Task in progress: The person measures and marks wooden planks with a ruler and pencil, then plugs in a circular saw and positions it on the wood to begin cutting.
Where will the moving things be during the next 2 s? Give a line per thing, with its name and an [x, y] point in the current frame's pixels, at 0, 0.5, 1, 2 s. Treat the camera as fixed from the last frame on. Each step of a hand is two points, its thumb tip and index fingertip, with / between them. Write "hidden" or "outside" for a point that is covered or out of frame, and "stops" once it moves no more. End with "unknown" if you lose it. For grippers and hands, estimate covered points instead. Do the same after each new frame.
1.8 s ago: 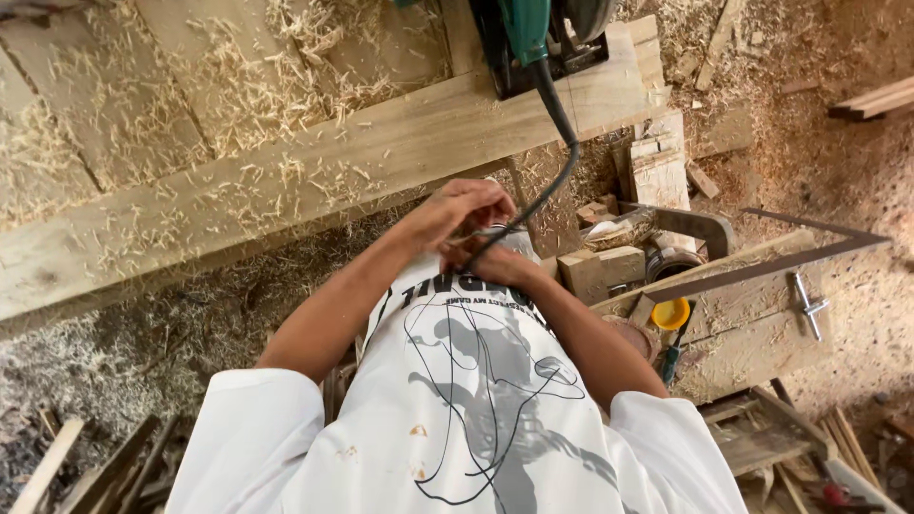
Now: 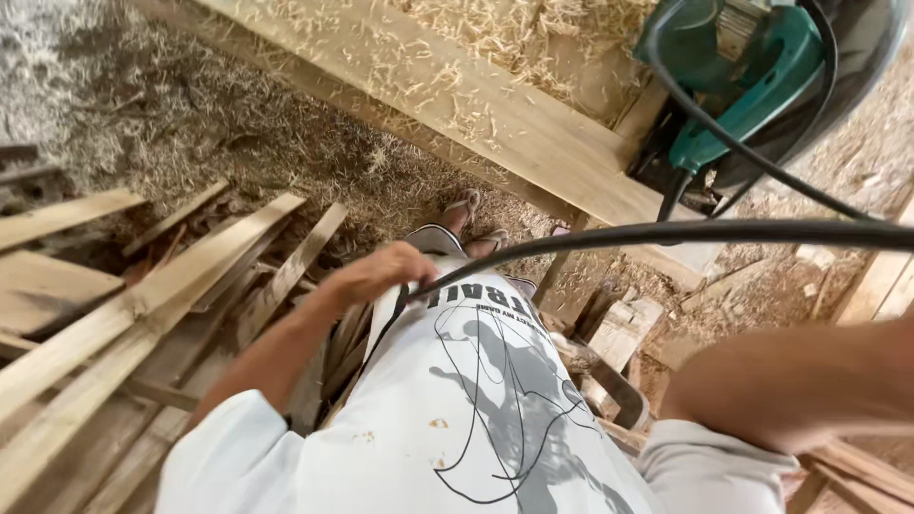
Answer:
black power cord with white plug: [643, 233] [451, 117] [197, 235] outside
left hand: [414, 270]/[415, 301] [55, 207]/[84, 207] unknown

